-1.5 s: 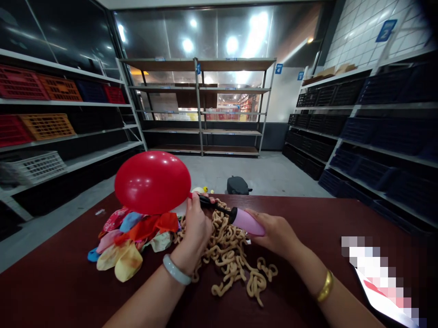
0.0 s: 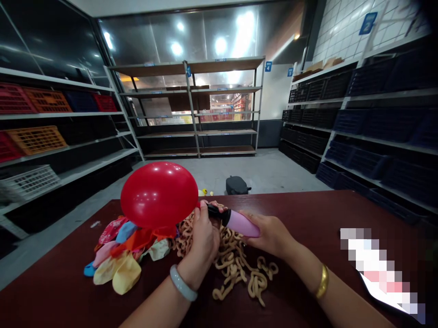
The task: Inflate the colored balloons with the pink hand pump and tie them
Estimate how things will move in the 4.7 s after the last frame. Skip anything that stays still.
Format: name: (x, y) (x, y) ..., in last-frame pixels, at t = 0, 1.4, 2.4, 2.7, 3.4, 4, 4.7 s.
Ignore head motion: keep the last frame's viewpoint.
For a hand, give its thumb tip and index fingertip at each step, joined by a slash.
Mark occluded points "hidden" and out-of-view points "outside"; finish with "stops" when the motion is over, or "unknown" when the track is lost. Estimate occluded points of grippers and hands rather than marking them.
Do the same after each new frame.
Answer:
red balloon: (159, 194) (139, 184) (159, 175) (118, 181) (151, 187) (149, 183) (152, 177)
left hand: (208, 201)/(209, 204) (185, 192)/(189, 197) (205, 199)/(207, 202) (180, 190)/(183, 194) (199, 198)/(200, 200) (199, 198)/(201, 201) (202, 195)/(203, 198)
right hand: (245, 237)/(238, 211) (241, 245)/(233, 213) (242, 244)/(235, 213) (242, 245)/(234, 212) (248, 241)/(240, 212) (245, 242)/(236, 213) (243, 241)/(235, 214)

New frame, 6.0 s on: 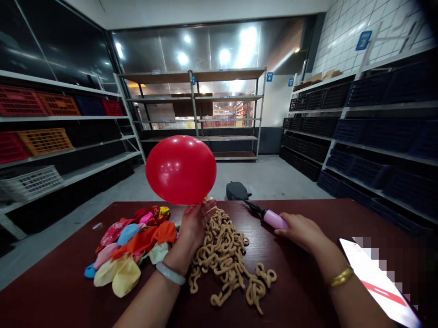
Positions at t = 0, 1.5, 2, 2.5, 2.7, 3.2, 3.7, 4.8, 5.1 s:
red balloon: (181, 169) (260, 195) (249, 183) (213, 162) (203, 164) (209, 180) (217, 181) (217, 184) (219, 180)
pink hand pump: (274, 220) (288, 232) stops
tan cord with white tag: hidden hidden hidden hidden (245, 241) (243, 220) (229, 213) (239, 236) (221, 222)
right hand: (277, 231)/(279, 221) (245, 230)/(245, 236) (244, 221)/(245, 219) unknown

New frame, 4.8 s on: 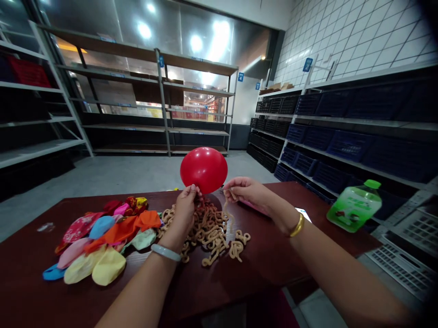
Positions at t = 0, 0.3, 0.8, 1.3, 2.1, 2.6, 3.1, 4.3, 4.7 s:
red balloon: (204, 169) (206, 166) (206, 167) (209, 169) (213, 174) (221, 173) (212, 143) (222, 170) (215, 167)
tan cord with white tag: (227, 206) (211, 198) (205, 198) (205, 197) (196, 184) (195, 189) (215, 179) (214, 198) (217, 199)
left hand: (198, 185)/(198, 192) (201, 186)/(201, 193) (202, 187)/(205, 191) (204, 189)/(206, 193) (207, 191)/(202, 197) (200, 184)/(195, 191) (222, 177)/(216, 184) (216, 191)/(216, 191) (218, 194)/(220, 191)
right hand: (229, 192)/(225, 189) (215, 194)/(212, 189) (206, 195)/(207, 197) (205, 194)/(205, 192) (177, 165)/(175, 164) (206, 186)/(204, 196) (212, 181)/(204, 188) (219, 196)/(216, 195) (220, 193)/(221, 193)

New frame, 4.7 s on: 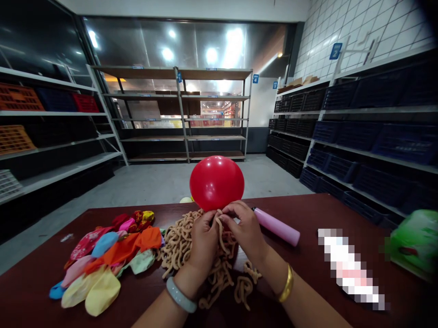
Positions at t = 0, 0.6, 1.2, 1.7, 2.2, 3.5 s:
tan cord with white tag: (219, 222) (226, 221) (224, 222) (219, 221) (220, 221) (242, 218)
left hand: (221, 215)/(224, 211) (226, 215)/(230, 213) (225, 216)/(228, 216) (222, 215)/(223, 218) (222, 217)/(223, 218) (236, 222)/(239, 226)
right hand: (222, 215)/(223, 215) (230, 209)/(231, 215) (229, 209)/(229, 214) (228, 216)/(222, 217) (222, 216)/(224, 216) (245, 197)/(248, 203)

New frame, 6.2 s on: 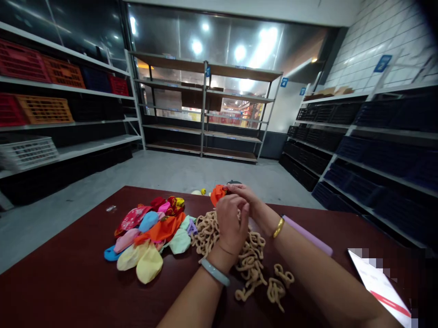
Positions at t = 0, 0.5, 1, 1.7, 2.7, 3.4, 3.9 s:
pink hand pump: (303, 233) (303, 233) (303, 233) (287, 224) (257, 224) stops
orange balloon: (218, 194) (263, 212) (287, 214) (275, 210) (223, 196) (237, 201) (239, 201)
left hand: (245, 206)/(246, 202) (252, 206)/(254, 204) (270, 221)/(271, 215) (262, 210)/(266, 212) (224, 193)/(226, 189) (247, 199)/(244, 197) (247, 200)/(247, 200)
right hand: (232, 186)/(230, 187) (263, 209)/(259, 202) (287, 203)/(277, 199) (289, 201)/(284, 200) (259, 231)/(259, 214) (262, 228)/(260, 209) (259, 229)/(257, 211)

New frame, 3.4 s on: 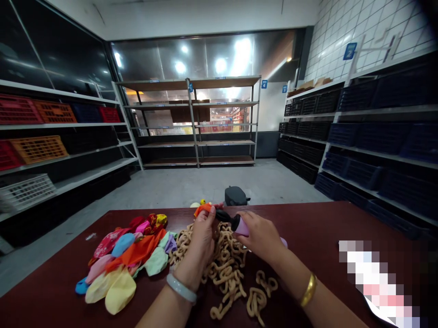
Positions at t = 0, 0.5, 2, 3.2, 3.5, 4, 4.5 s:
pink hand pump: (242, 227) (240, 227) (225, 221) (230, 225) (223, 227) (241, 230) (228, 230)
orange balloon: (203, 210) (203, 210) (172, 199) (166, 197) (169, 202) (142, 197) (172, 199)
left hand: (216, 206)/(216, 205) (216, 207)/(217, 207) (196, 202)/(199, 201) (189, 200)/(190, 204) (191, 200)/(192, 207) (170, 197)/(170, 202) (198, 203)/(199, 209)
right hand: (239, 234)/(237, 214) (236, 236)/(233, 216) (238, 242)/(233, 214) (244, 243)/(235, 217) (236, 246)/(228, 217) (252, 243)/(238, 224) (231, 250)/(228, 223)

